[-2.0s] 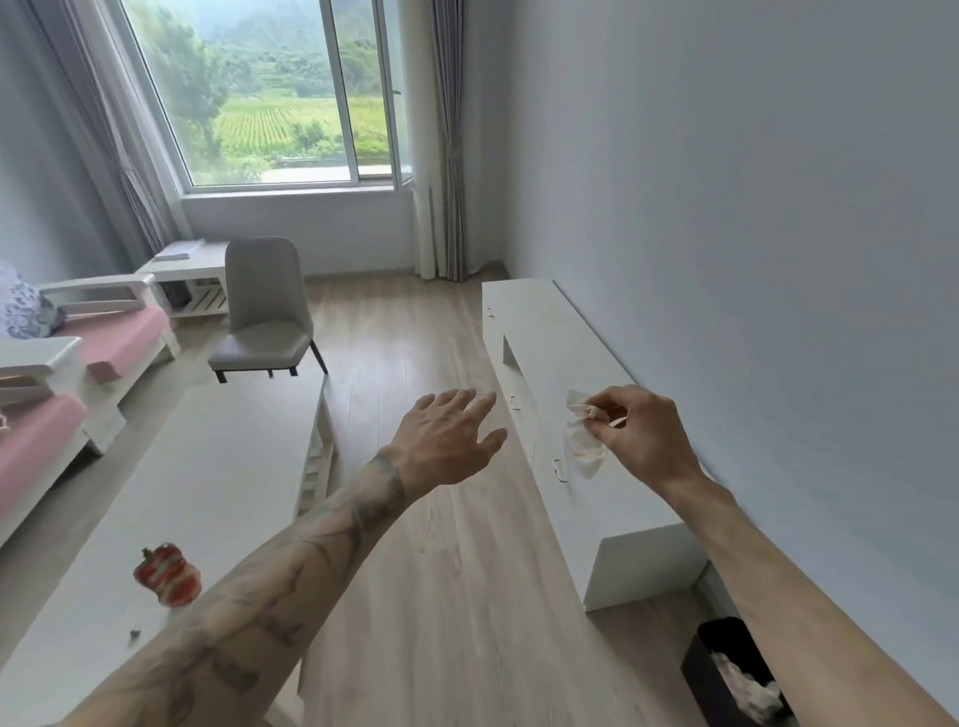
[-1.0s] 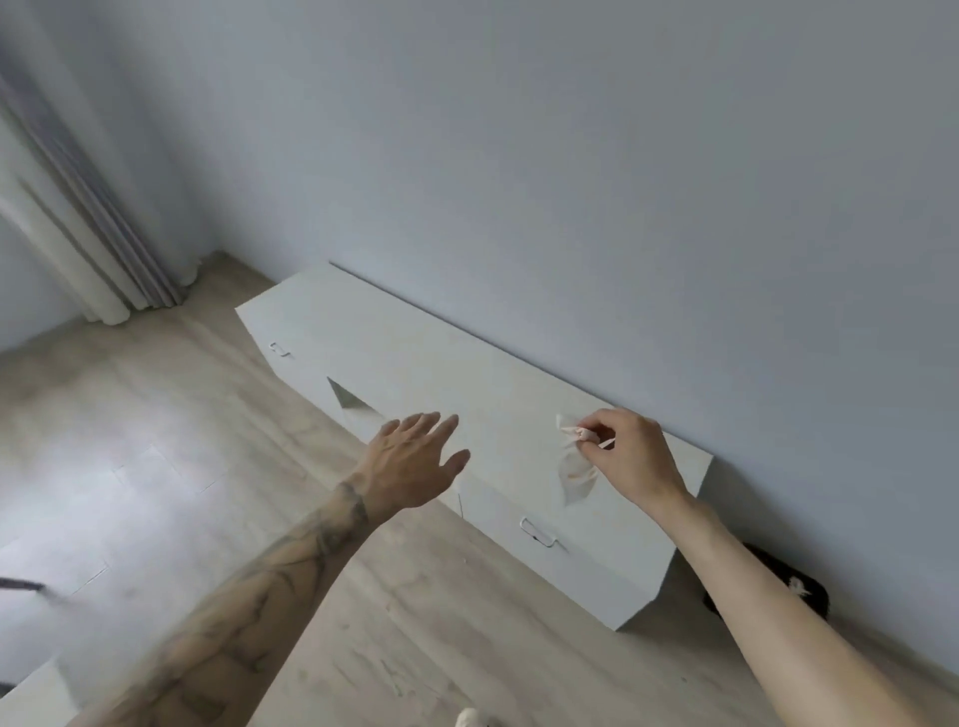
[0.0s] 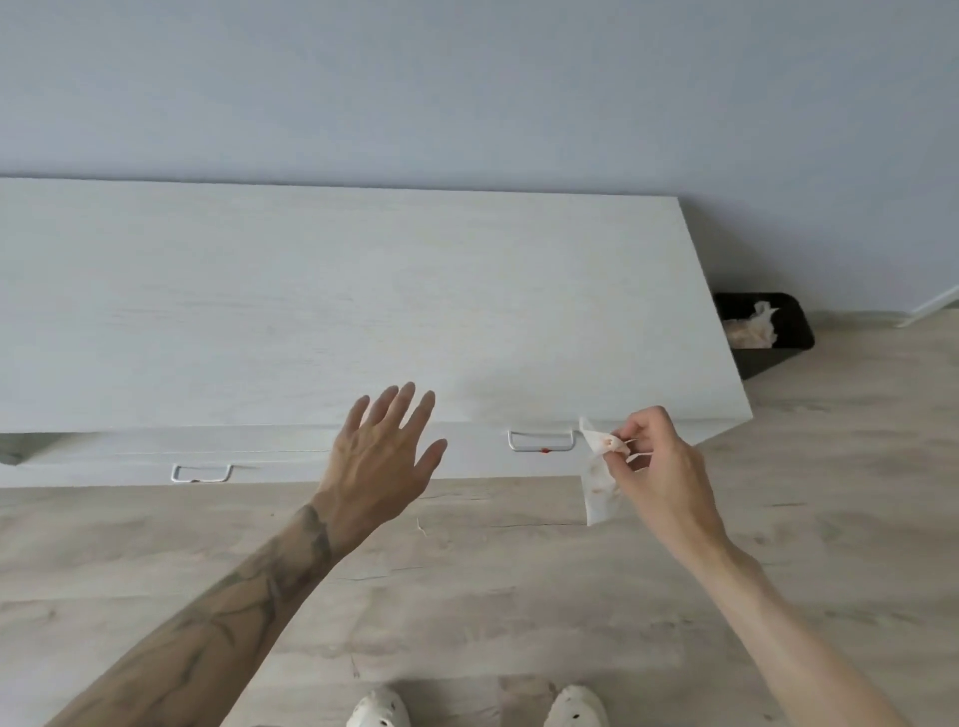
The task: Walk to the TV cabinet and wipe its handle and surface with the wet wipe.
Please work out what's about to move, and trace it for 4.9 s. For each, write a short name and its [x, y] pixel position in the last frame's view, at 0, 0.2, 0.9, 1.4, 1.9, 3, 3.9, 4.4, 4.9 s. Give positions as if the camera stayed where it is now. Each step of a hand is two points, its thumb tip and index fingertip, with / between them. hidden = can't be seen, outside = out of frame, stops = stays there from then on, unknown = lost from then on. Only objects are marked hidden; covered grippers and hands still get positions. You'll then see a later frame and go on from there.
white wet wipe: [601, 472] [581, 462] [560, 440] [556, 439] [578, 449] [541, 447] [515, 444] stops
left hand: [440, 441]/[421, 402] [462, 427]/[450, 385] [464, 417]/[452, 383] [465, 416]/[453, 384] [465, 417]/[453, 386] [462, 415]/[448, 386] stops
right hand: [612, 452]/[624, 441] [596, 455]/[596, 453] [555, 458]/[561, 446] [558, 448]/[562, 441] [590, 449]/[587, 453] [547, 446]/[549, 438] [521, 444]/[520, 442] [515, 438]/[514, 440] [514, 437]/[513, 440]

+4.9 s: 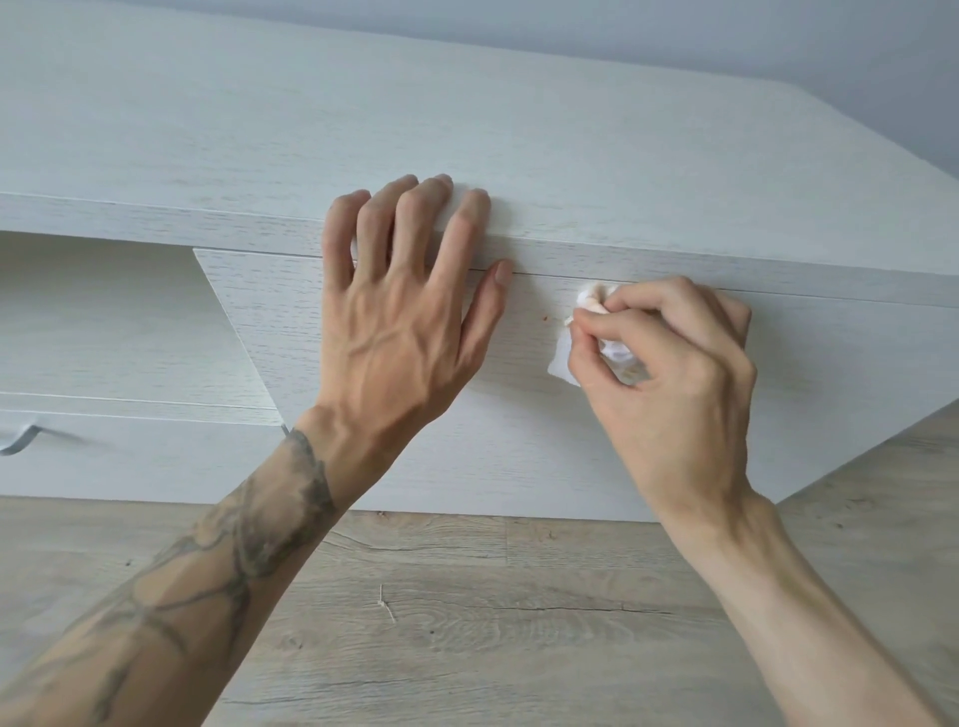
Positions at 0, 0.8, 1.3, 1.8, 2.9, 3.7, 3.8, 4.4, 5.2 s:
white wet wipe: [586, 330] [589, 327] [642, 351] [584, 319] [577, 328] [602, 345] [643, 353] [691, 335] [711, 324]
right hand: [601, 315]/[598, 328] [601, 325]/[600, 333] [668, 346]/[661, 340] [586, 329]/[594, 326] [588, 319]/[574, 329] [638, 348]/[640, 331] [693, 353]/[700, 335] [708, 352]/[731, 338] [729, 356]/[732, 339]

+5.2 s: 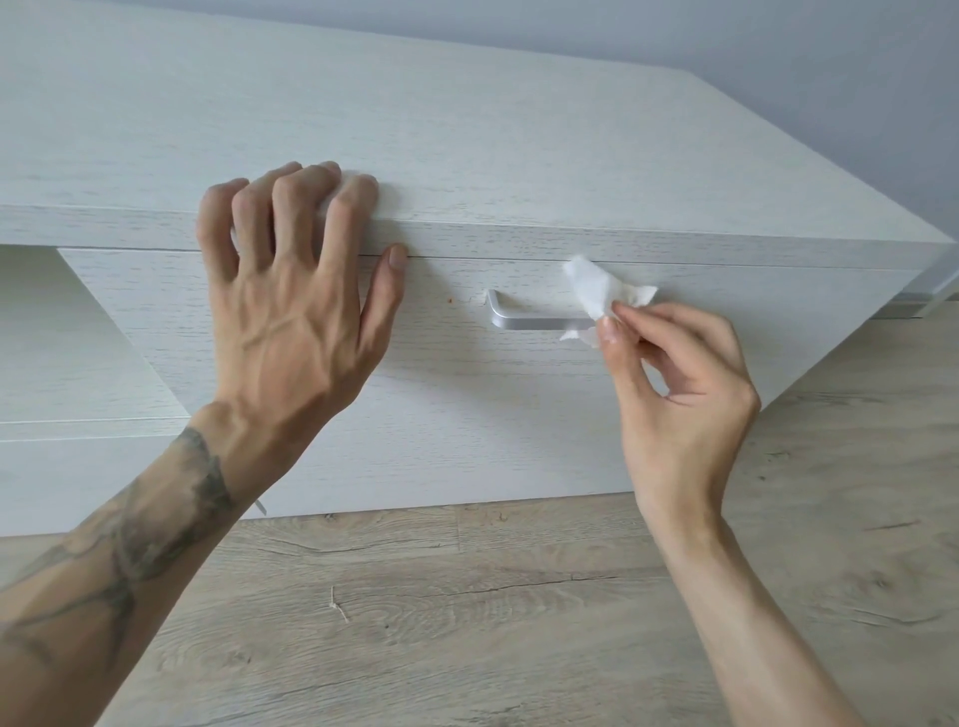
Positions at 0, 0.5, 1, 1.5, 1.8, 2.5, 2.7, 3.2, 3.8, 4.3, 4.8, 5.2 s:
white wet wipe: [602, 295] [604, 310] [467, 318] outside outside outside outside outside outside outside outside outside
left hand: [382, 240]/[341, 185] [379, 241]/[341, 186] [318, 263]/[301, 175] outside outside outside outside outside outside stops
right hand: [619, 324]/[623, 308] [630, 323]/[634, 306] [479, 336]/[475, 325] outside outside outside outside outside outside outside outside outside

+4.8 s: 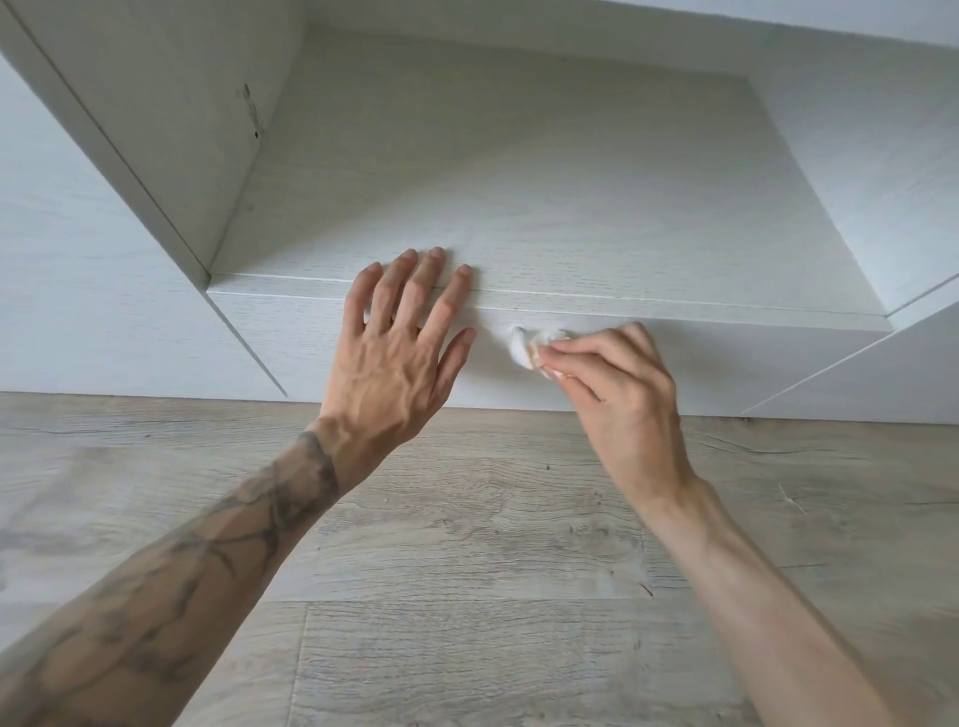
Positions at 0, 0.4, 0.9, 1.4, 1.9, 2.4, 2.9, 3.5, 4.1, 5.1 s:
white wet wipe: [536, 348] [538, 350] [520, 339] [518, 338] [585, 352] [508, 347] [503, 337] [652, 354] [628, 339] [624, 348]
right hand: [560, 365]/[556, 344] [556, 361]/[553, 342] [523, 351]/[521, 344] [521, 339]/[518, 343] [603, 358]/[599, 353] [533, 351]/[529, 338] [516, 343]/[514, 337] [661, 361]/[652, 353] [626, 348]/[624, 333] [640, 367]/[623, 345]

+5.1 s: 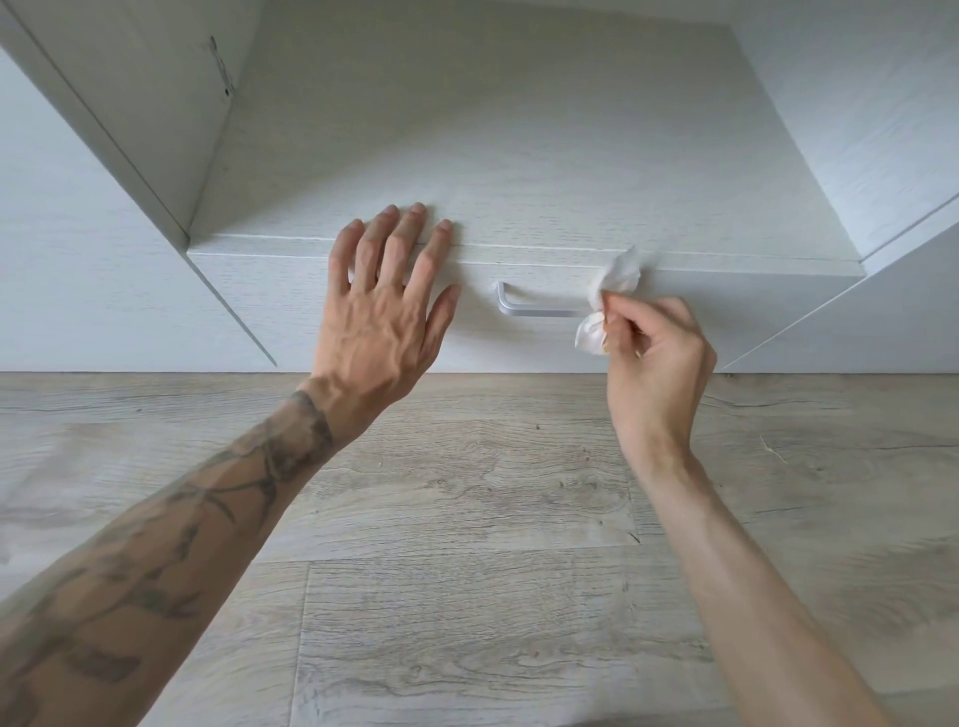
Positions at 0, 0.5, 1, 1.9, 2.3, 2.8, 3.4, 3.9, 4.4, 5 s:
white wet wipe: [607, 300] [613, 296] [593, 302] [484, 282] [510, 294] [389, 242] outside outside outside outside
left hand: [446, 281]/[427, 216] [446, 280]/[426, 214] [445, 279]/[424, 213] [445, 281]/[424, 213] [431, 296]/[428, 218] [206, 320]/[181, 229] outside outside unknown
right hand: [622, 317]/[606, 297] [640, 318]/[620, 299] [605, 316]/[605, 297] [488, 291]/[483, 284] [544, 319]/[522, 308] [416, 271]/[401, 247] outside outside outside outside

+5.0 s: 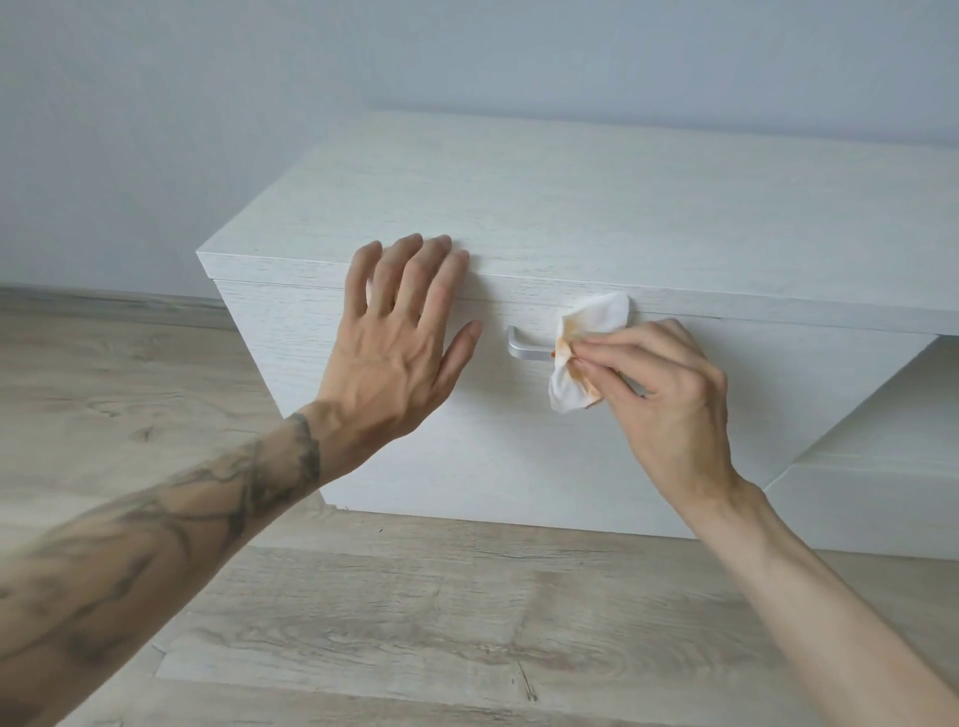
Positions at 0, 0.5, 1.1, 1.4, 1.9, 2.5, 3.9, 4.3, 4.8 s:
white wet wipe: [581, 351] [557, 354] [551, 356] [552, 338] [535, 353] [517, 353] [512, 336] [504, 335] [505, 341]
right hand: [586, 358]/[583, 342] [563, 358]/[563, 346] [560, 356]/[559, 348] [592, 335]/[569, 331] [542, 353]/[540, 343] [511, 343]/[518, 346] [524, 344]/[525, 349] [512, 339]/[507, 340] [533, 351]/[521, 346]

